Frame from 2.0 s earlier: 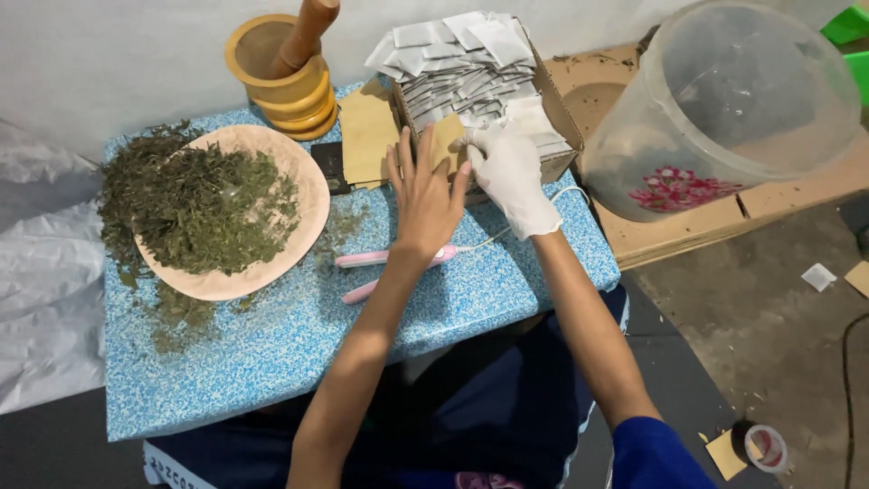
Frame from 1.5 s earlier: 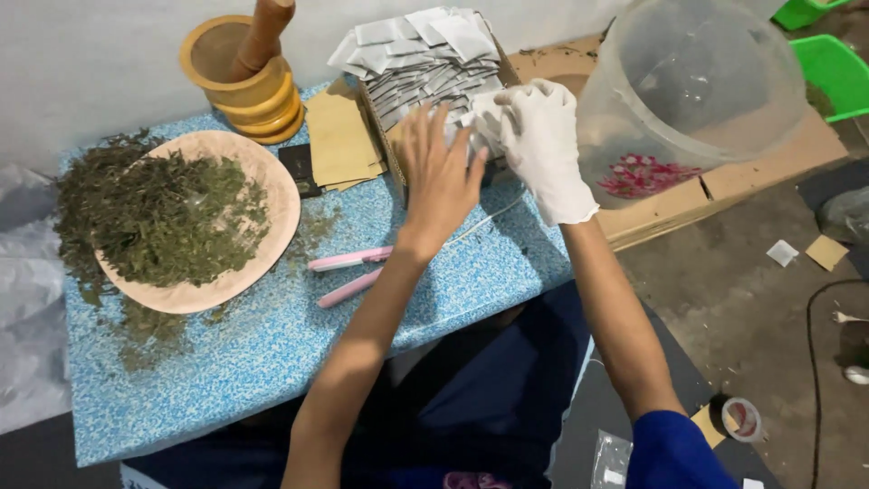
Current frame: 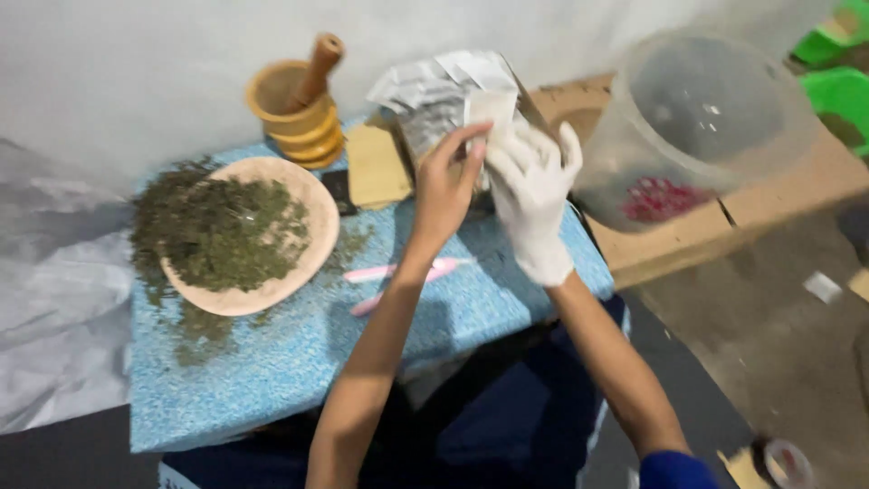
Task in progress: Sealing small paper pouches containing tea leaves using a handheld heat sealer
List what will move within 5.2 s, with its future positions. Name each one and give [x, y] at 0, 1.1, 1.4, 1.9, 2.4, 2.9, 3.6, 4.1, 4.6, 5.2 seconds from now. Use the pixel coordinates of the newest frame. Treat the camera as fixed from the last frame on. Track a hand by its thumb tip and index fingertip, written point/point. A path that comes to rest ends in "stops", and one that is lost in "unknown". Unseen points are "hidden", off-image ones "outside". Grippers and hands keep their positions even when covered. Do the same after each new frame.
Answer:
white paper tea pouch: [489, 117] [355, 253] [355, 257] [356, 246] stops
left hand: [482, 148]/[489, 126] [342, 243]/[344, 244] [343, 247]/[346, 248] [329, 249]/[340, 248] [337, 244]/[336, 242] [319, 245]/[334, 266] [333, 245]/[339, 253] [328, 242]/[337, 246] [325, 243]/[337, 231] [338, 240]/[345, 241]
right hand: [485, 153]/[479, 150] [362, 235]/[357, 218] [358, 242]/[355, 238] [367, 229]/[367, 235] stops

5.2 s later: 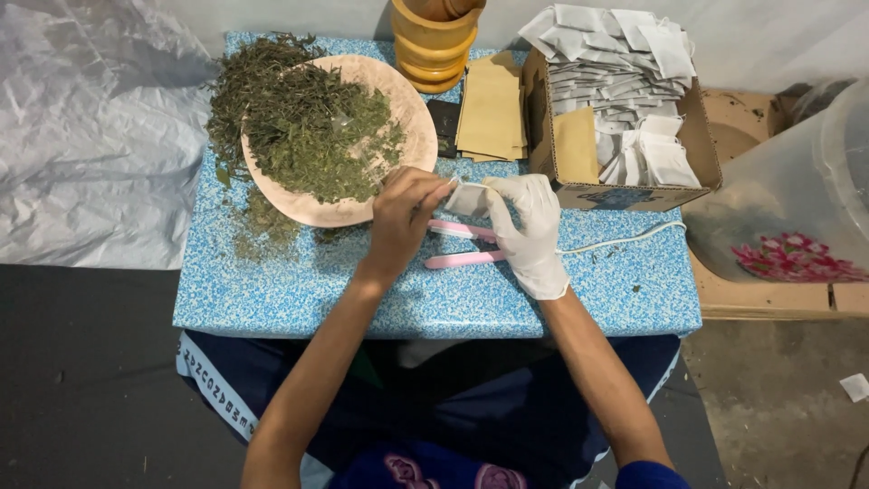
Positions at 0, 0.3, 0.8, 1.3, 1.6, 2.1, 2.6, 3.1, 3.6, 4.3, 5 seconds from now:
white paper tea pouch: [467, 198] [466, 198] [458, 211] [431, 187] [427, 188] [418, 186] [427, 191] [442, 209] [438, 211] [431, 196] [426, 190]
pink handheld heat sealer: [472, 244] [472, 244] [472, 244] [472, 244] [471, 244] [510, 207] [478, 185] [475, 192] [471, 196] [467, 192] [461, 187]
left hand: [449, 182]/[452, 185] [437, 181]/[449, 173] [467, 197]/[458, 198] [423, 174]/[426, 171] [417, 174]/[418, 170] [399, 177]/[407, 162] [412, 178]/[424, 177] [436, 186]/[439, 195] [430, 182]/[439, 184] [430, 175]/[435, 178] [434, 182]/[435, 178]
right hand: [487, 187]/[485, 183] [488, 187]/[483, 185] [476, 190]/[476, 182] [464, 235]/[476, 195] [449, 271]/[471, 207] [482, 227]/[501, 195] [465, 206]/[481, 159] [456, 212]/[473, 175] [454, 216]/[471, 179] [448, 209]/[472, 171] [443, 207]/[468, 173]

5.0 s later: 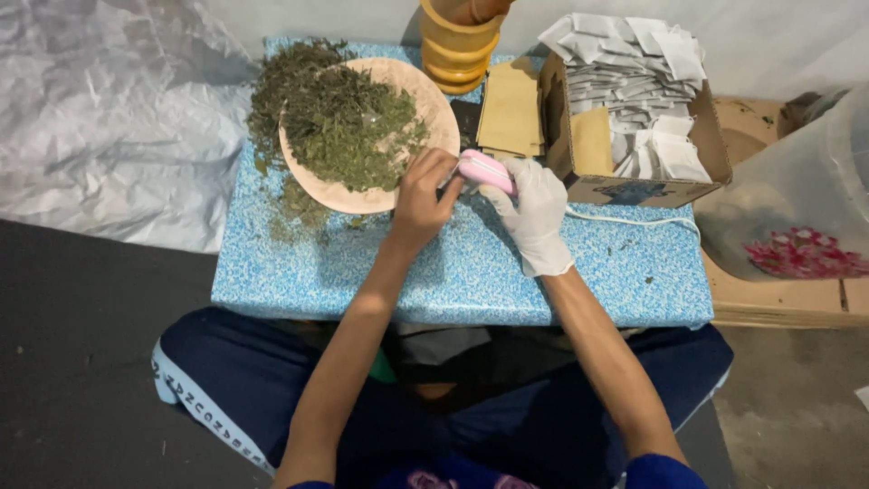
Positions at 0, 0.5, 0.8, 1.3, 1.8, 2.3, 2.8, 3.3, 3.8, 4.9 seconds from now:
white paper tea pouch: [456, 181] [459, 174] [454, 174] [456, 172] [454, 180] [458, 187] [471, 204] stops
left hand: [464, 173]/[465, 169] [467, 168]/[469, 167] [470, 165]/[470, 164] [470, 167]/[466, 174] [467, 171]/[465, 178] [473, 177]/[471, 178] [475, 179]/[474, 180] [475, 183]/[479, 179] [479, 189]/[474, 188] [478, 184]/[473, 191]

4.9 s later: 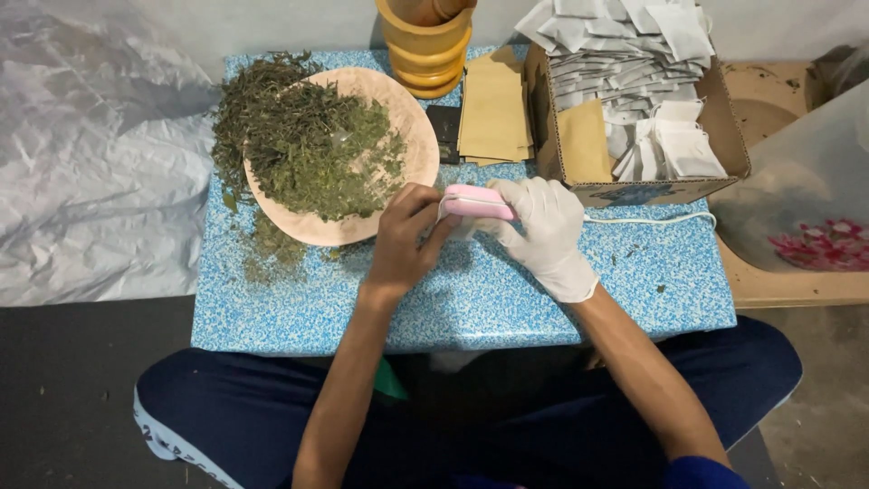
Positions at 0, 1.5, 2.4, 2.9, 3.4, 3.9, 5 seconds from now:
white paper tea pouch: [455, 223] [447, 204] [419, 196] [446, 217] [447, 223] stops
pink handheld heat sealer: [483, 204] [499, 196] [524, 190] [495, 202] [484, 208] stops
left hand: [460, 208]/[457, 214] [446, 201]/[437, 217] [412, 190]/[419, 189] [447, 207]/[449, 215] [449, 213]/[455, 206] [453, 215]/[454, 213] [451, 213]/[449, 218]
right hand: [472, 225]/[490, 187] [484, 213]/[506, 175] [501, 221]/[521, 164] [489, 239]/[495, 171] [472, 235]/[487, 178] [470, 231]/[486, 181] [471, 237]/[482, 184]

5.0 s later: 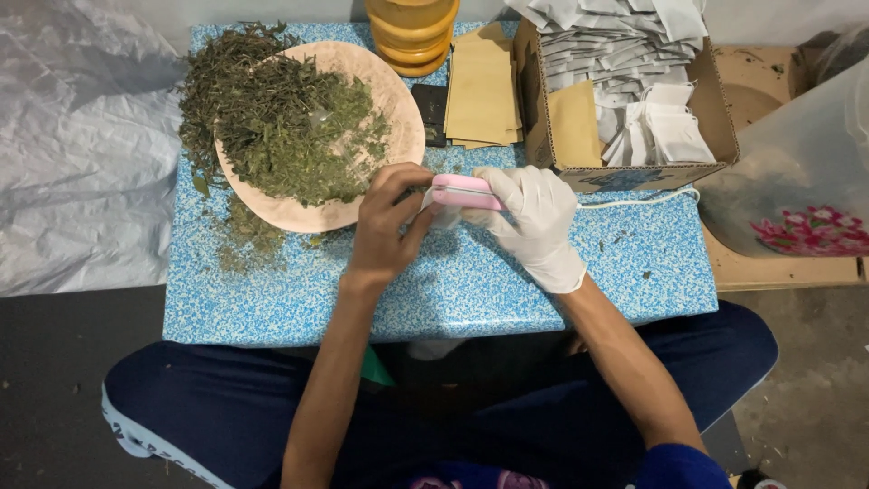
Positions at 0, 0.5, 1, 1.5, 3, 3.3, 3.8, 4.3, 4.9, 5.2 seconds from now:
white paper tea pouch: [440, 212] [439, 209] [438, 207] [434, 201] [425, 197] stops
pink handheld heat sealer: [471, 193] [473, 191] [475, 191] [479, 187] [489, 182] stops
left hand: [440, 197]/[437, 202] [442, 196]/[434, 204] [440, 192]/[435, 199] [431, 188]/[429, 198] [417, 184]/[420, 197] stops
right hand: [462, 223]/[474, 166] [463, 214]/[479, 165] [464, 212]/[482, 164] [473, 207]/[486, 163] [471, 199]/[496, 152] [474, 196]/[494, 155] [478, 198]/[500, 153] [480, 194]/[502, 149] stops

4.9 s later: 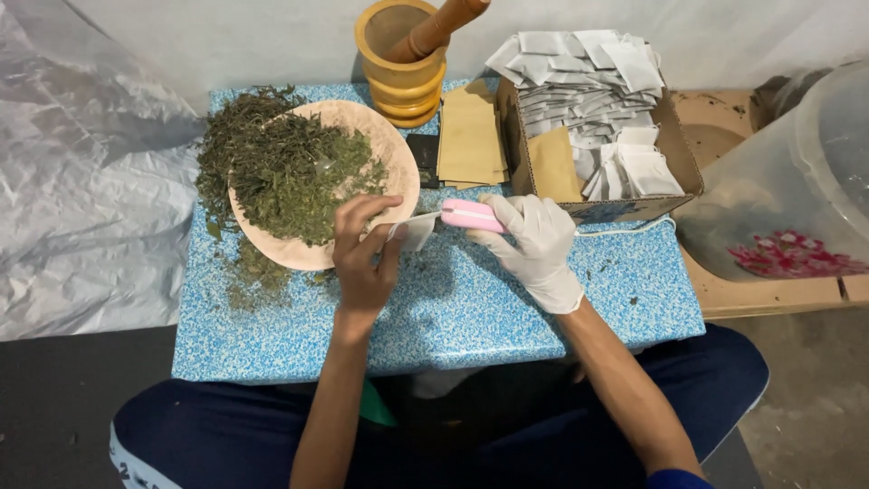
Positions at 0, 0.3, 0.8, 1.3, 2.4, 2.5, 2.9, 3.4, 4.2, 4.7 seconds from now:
white paper tea pouch: [414, 231] [414, 231] [413, 231] [413, 231] [359, 214] [358, 214] [356, 215] [364, 215] [436, 247] [434, 246]
pink handheld heat sealer: [479, 216] [479, 216] [478, 217] [479, 216] [517, 197] [518, 196] [518, 198] [516, 197] [472, 232] [466, 234]
left hand: [404, 219]/[410, 230] [404, 220]/[408, 231] [404, 220]/[408, 231] [403, 220]/[407, 232] [347, 213]/[357, 207] [347, 213]/[355, 206] [344, 214]/[351, 203] [352, 211]/[360, 205] [435, 238]/[441, 236] [438, 240]/[442, 234]
right hand: [466, 227]/[482, 191] [467, 227]/[481, 193] [467, 225]/[482, 191] [466, 226]/[484, 191] [494, 209]/[518, 177] [493, 210]/[520, 176] [494, 210]/[521, 179] [491, 211]/[519, 178] [449, 258]/[468, 199] [449, 254]/[461, 211]

